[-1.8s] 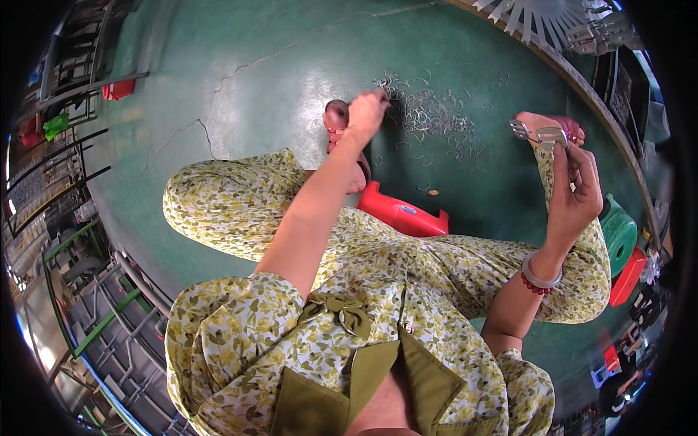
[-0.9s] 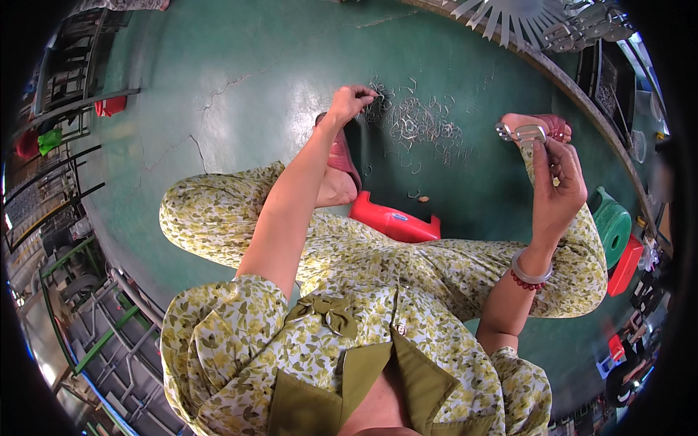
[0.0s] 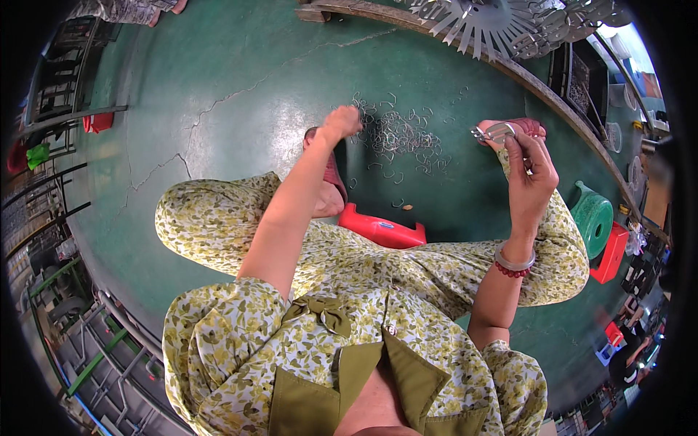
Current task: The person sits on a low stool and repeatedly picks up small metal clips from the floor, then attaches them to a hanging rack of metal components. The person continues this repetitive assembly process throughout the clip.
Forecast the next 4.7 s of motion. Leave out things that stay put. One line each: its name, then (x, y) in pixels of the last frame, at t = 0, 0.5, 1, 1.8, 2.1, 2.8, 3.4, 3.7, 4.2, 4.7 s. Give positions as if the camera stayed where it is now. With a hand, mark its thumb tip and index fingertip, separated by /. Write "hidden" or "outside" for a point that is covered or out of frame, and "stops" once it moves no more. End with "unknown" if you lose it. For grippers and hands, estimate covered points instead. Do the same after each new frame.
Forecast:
slotted metal plate: (499, 132) (522, 157) (541, 159) (536, 156) (508, 148) (512, 131) (578, 42) (579, 29) hidden hidden
small wire clip: hidden hidden hidden (395, 114) (431, 114) (509, 126) (557, 97) (569, 17) hidden hidden
left hand: (358, 124)/(354, 121) (366, 128)/(365, 101) (394, 167)/(406, 150) (396, 120)/(394, 116) (430, 116)/(429, 116) (503, 134)/(505, 122) (543, 104)/(542, 88) (565, 27)/(554, 11) (549, 26)/(539, 14) (568, 18)/outside
right hand: (510, 138)/(513, 135) (532, 163)/(538, 157) (551, 169)/(557, 163) (543, 164)/(551, 158) (519, 154)/(524, 150) (509, 139)/(512, 137) (587, 11)/(600, 22) unknown

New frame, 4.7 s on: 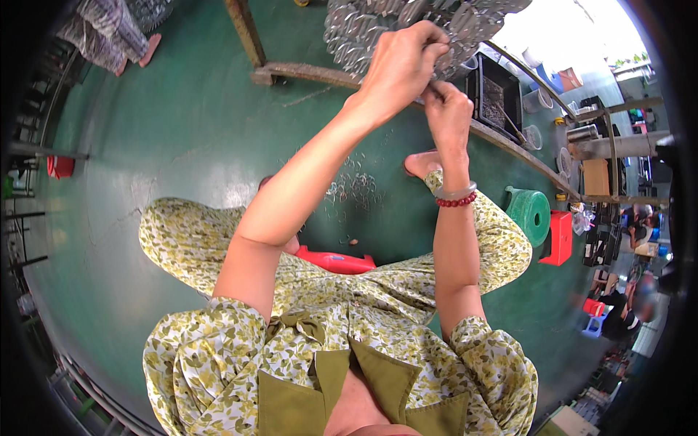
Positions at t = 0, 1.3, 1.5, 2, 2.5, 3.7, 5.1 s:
slotted metal plate: hidden (438, 81) (439, 83) (438, 85) (442, 92) (438, 109) (436, 76)
small wire clip: hidden hidden hidden hidden (321, 202) (425, 113) (405, 85)
left hand: (442, 49)/(440, 39) (325, 194)/(327, 190) (313, 197)/(313, 193) (326, 222)/(316, 215) (313, 218)/(316, 209) (419, 115)/(422, 114) (397, 82)/(405, 83)
right hand: (426, 90)/(428, 84) (435, 89)/(441, 84) (437, 83)/(442, 94) (435, 96)/(442, 92) (440, 99)/(446, 96) (440, 114)/(441, 121) (425, 89)/(431, 89)

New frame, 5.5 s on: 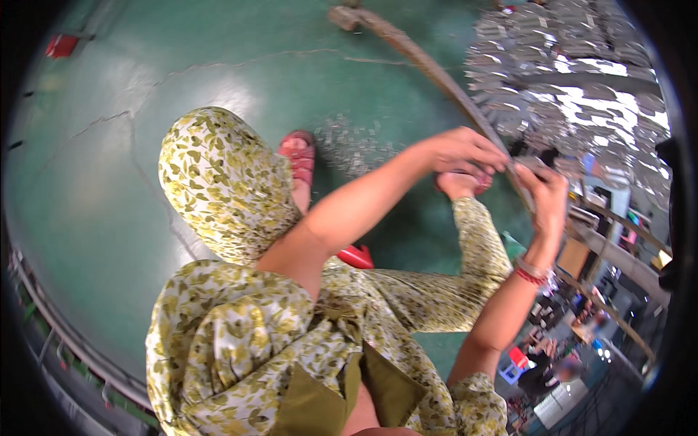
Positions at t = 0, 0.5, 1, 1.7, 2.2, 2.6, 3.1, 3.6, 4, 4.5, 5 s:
slotted metal plate: (526, 165) (524, 160) (525, 159) (527, 156) (529, 165) (515, 167) (512, 161) (509, 164) (511, 176) (526, 148) (522, 142)
small wire clip: hidden hidden hidden (324, 115) (370, 134) (416, 155) (490, 160) (485, 161) (487, 178) (489, 154) (489, 131)
left hand: (495, 157)/(500, 159) (412, 198)/(407, 197) (320, 134)/(315, 133) (320, 125)/(318, 121) (312, 127)/(308, 128) (411, 149)/(411, 146) (487, 158)/(489, 155) (482, 164)/(484, 160) (485, 177)/(485, 177) (483, 122)/(487, 126) (487, 124)/(486, 127)
right hand: (515, 165)/(514, 165) (520, 166)/(519, 167) (521, 166)/(521, 164) (524, 164)/(524, 160) (521, 170)/(522, 169) (515, 174)/(513, 174) (515, 172)/(510, 177) (512, 176)/(509, 174) (510, 184)/(511, 181) (517, 153)/(521, 151) (513, 147)/(516, 146)

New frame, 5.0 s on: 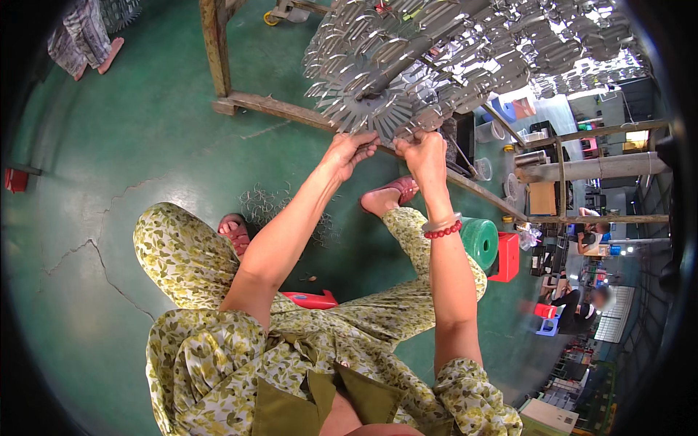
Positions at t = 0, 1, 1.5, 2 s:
slotted metal plate: (407, 133) (416, 150) stops
small wire clip: (378, 138) (395, 158) (398, 160) (392, 156)
left hand: (372, 134)/(375, 136) (388, 155)/(391, 154) (390, 158)/(393, 157) (385, 156)/(388, 154)
right hand: (399, 142)/(404, 139) (413, 160)/(417, 157) (411, 159)/(415, 159) (405, 155)/(411, 159)

